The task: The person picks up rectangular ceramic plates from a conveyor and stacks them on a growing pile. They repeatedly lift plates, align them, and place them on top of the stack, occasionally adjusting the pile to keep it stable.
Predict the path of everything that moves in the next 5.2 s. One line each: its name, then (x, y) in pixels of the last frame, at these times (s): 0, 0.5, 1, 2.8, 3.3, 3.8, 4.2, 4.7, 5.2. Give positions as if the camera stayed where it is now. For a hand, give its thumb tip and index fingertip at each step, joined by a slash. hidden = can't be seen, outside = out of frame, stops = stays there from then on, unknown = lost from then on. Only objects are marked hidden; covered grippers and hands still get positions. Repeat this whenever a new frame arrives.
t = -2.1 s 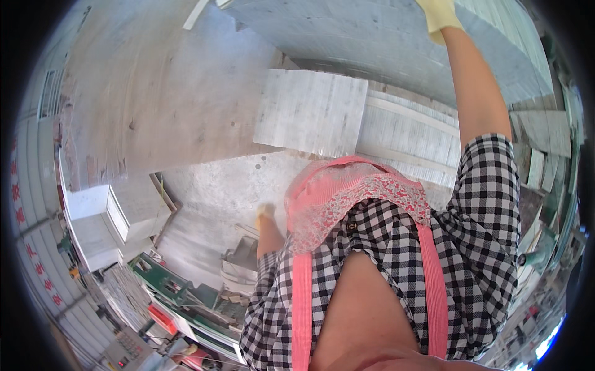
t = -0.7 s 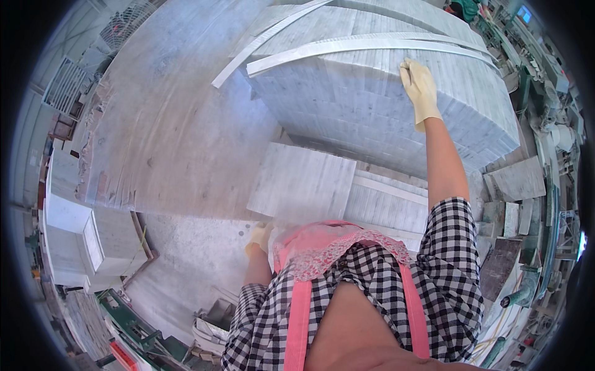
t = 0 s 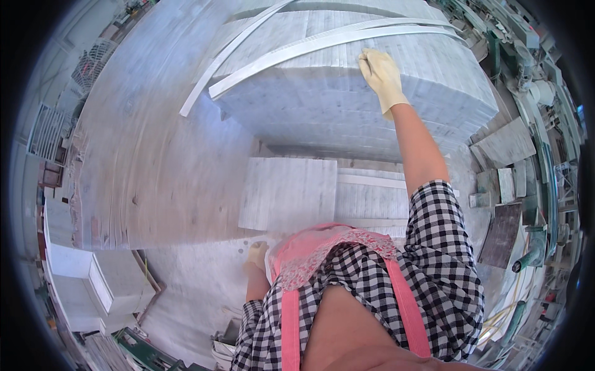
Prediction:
red plastic stool: hidden hidden hidden (450, 323) (450, 323) (428, 315) (423, 332) (423, 332) hidden
left hand: (265, 243)/(265, 247) (263, 242)/(264, 244) (261, 241)/(264, 242) (301, 222)/(296, 224) (339, 208)/(329, 210) (395, 205)/(387, 207) (392, 192)/(385, 194) (428, 185)/(422, 189) (463, 181)/(457, 182)
right hand: (362, 58)/(365, 60) (362, 59)/(364, 60) (363, 58)/(365, 59) (399, 267)/(400, 263) (378, 321)/(381, 317) (395, 323)/(393, 325) (458, 282)/(453, 283) (463, 270)/(460, 272) (484, 253)/(478, 255)

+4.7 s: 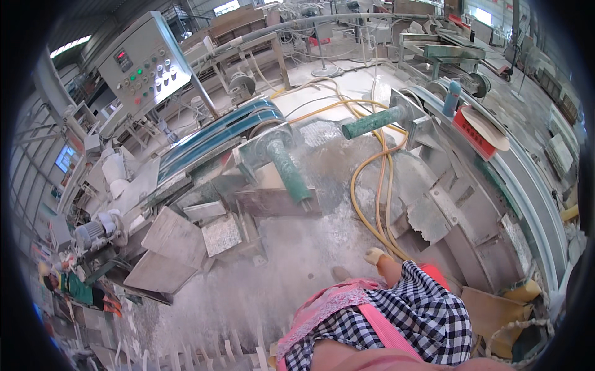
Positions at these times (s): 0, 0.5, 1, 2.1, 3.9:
left hand: (280, 332)/(285, 337) (270, 303)/(271, 304) (240, 322)/(243, 325) (177, 315)/(177, 318) (64, 251)/(67, 260)
right hand: (364, 259)/(364, 257) (344, 234)/(344, 238) (310, 244)/(313, 243) (197, 234)/(205, 238) (174, 169)/(175, 164)

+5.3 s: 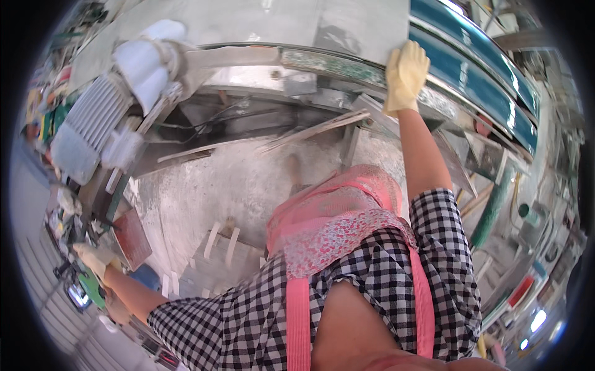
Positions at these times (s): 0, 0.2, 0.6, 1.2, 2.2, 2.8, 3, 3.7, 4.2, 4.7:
grey rectangular ceramic plate: (364, 24) (364, 24) (364, 24) (364, 24) (364, 24) (364, 24) (364, 24) (364, 24) (397, 8) outside
left hand: (76, 239)/(81, 239) (75, 238)/(82, 239) (76, 248)/(77, 247) (76, 251)/(76, 252) (76, 246)/(71, 251) (186, 234)/(188, 236) (214, 220)/(216, 222) outside (330, 6)/outside (324, 7)/outside
right hand: (399, 49)/(403, 51) (400, 49)/(407, 50) (409, 48)/(423, 40) (411, 52)/(425, 42) (416, 54)/(432, 46) (412, 68)/(428, 55) (416, 81)/(426, 65) (447, 48)/(444, 48) (437, 13)/(442, 22) (413, 23)/(428, 17)

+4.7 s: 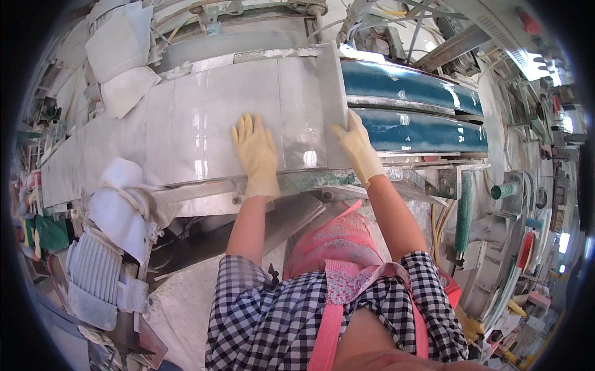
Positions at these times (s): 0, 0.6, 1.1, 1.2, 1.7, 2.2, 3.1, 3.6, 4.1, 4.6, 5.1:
grey rectangular ceramic plate: (333, 100) (337, 91) (343, 90) (344, 91) (319, 95) (309, 90) (300, 84) (294, 85) (300, 86) (305, 90) (308, 89)
grey rectangular ceramic plate: (265, 111) (283, 112) (284, 109) (286, 112) (294, 107) hidden hidden hidden hidden hidden hidden
grey rectangular ceramic plate: (191, 122) (191, 122) (191, 122) (191, 122) (191, 122) (253, 115) (291, 94) hidden hidden hidden hidden
grey rectangular ceramic plate: hidden hidden hidden hidden (158, 139) (158, 139) (158, 139) (224, 120) (286, 110) hidden hidden
grey rectangular ceramic plate: hidden hidden hidden hidden hidden hidden (164, 134) (164, 134) (164, 134) (199, 122) (212, 111)
left hand: (265, 130)/(256, 116) (324, 100)/(295, 77) (324, 105)/(298, 73) (325, 97)/(300, 71) (287, 88)/(280, 86) (290, 102)/(267, 77) (284, 84)/(290, 80) (255, 102)/(231, 86) (267, 89)/(272, 85) (225, 111)/(198, 98) (210, 94)/(211, 91)
right hand: (333, 120)/(342, 103) (353, 123)/(355, 108) (357, 123)/(359, 108) (358, 122)/(360, 107) (329, 117)/(333, 102) (324, 133)/(331, 102) (317, 115)/(326, 90) (316, 119)/(326, 98) (308, 119)/(329, 93) (325, 120)/(337, 91) (327, 118)/(342, 92)

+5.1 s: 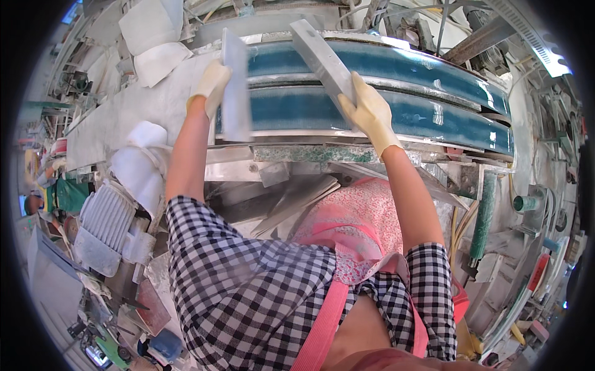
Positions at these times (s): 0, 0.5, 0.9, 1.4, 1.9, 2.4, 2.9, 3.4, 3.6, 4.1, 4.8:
grey rectangular ceramic plate: (325, 70) (329, 69) (334, 72) (341, 72) (348, 62) (346, 68) (352, 105) (356, 103) (355, 104) (351, 108) (355, 112)
grey rectangular ceramic plate: (181, 100) (181, 100) (199, 98) (211, 86) (371, 61) hidden hidden hidden hidden hidden hidden
left hand: (234, 71)/(236, 69) (291, 69)/(294, 71) (229, 91)/(206, 82) (215, 74)/(213, 75) (326, 66)/(333, 73) (315, 57)/(332, 36) (308, 111)/(306, 74) (310, 121)/(292, 96) (314, 122)/(298, 100) (331, 112)/(319, 97) (330, 115)/(319, 103)
right hand: (338, 96)/(355, 74) (343, 100)/(363, 73) (352, 101)/(371, 75) (357, 100)/(376, 76) (350, 109)/(378, 76) (368, 106)/(375, 89) (392, 122)/(382, 93) (391, 121)/(410, 89) (391, 121)/(409, 86) (387, 128)/(404, 93) (394, 137)/(403, 110)

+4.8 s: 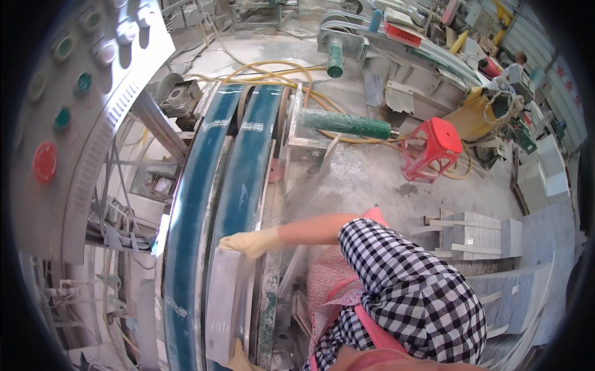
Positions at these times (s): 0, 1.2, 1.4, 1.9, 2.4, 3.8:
grey rectangular ceramic plate: (226, 304) (463, 226) (483, 230) (486, 212) (494, 199) (501, 211)
left hand: (229, 325)/(219, 322) (445, 215)/(434, 210) (477, 211)/(469, 208) (490, 190)/(483, 193) (499, 179)/(493, 183) (506, 197)/(499, 203)
right hand: (248, 275)/(223, 261) (486, 237)/(477, 239) (496, 255)/(487, 254) (489, 225)/(483, 234) (482, 212)/(487, 224) (505, 231)/(495, 239)

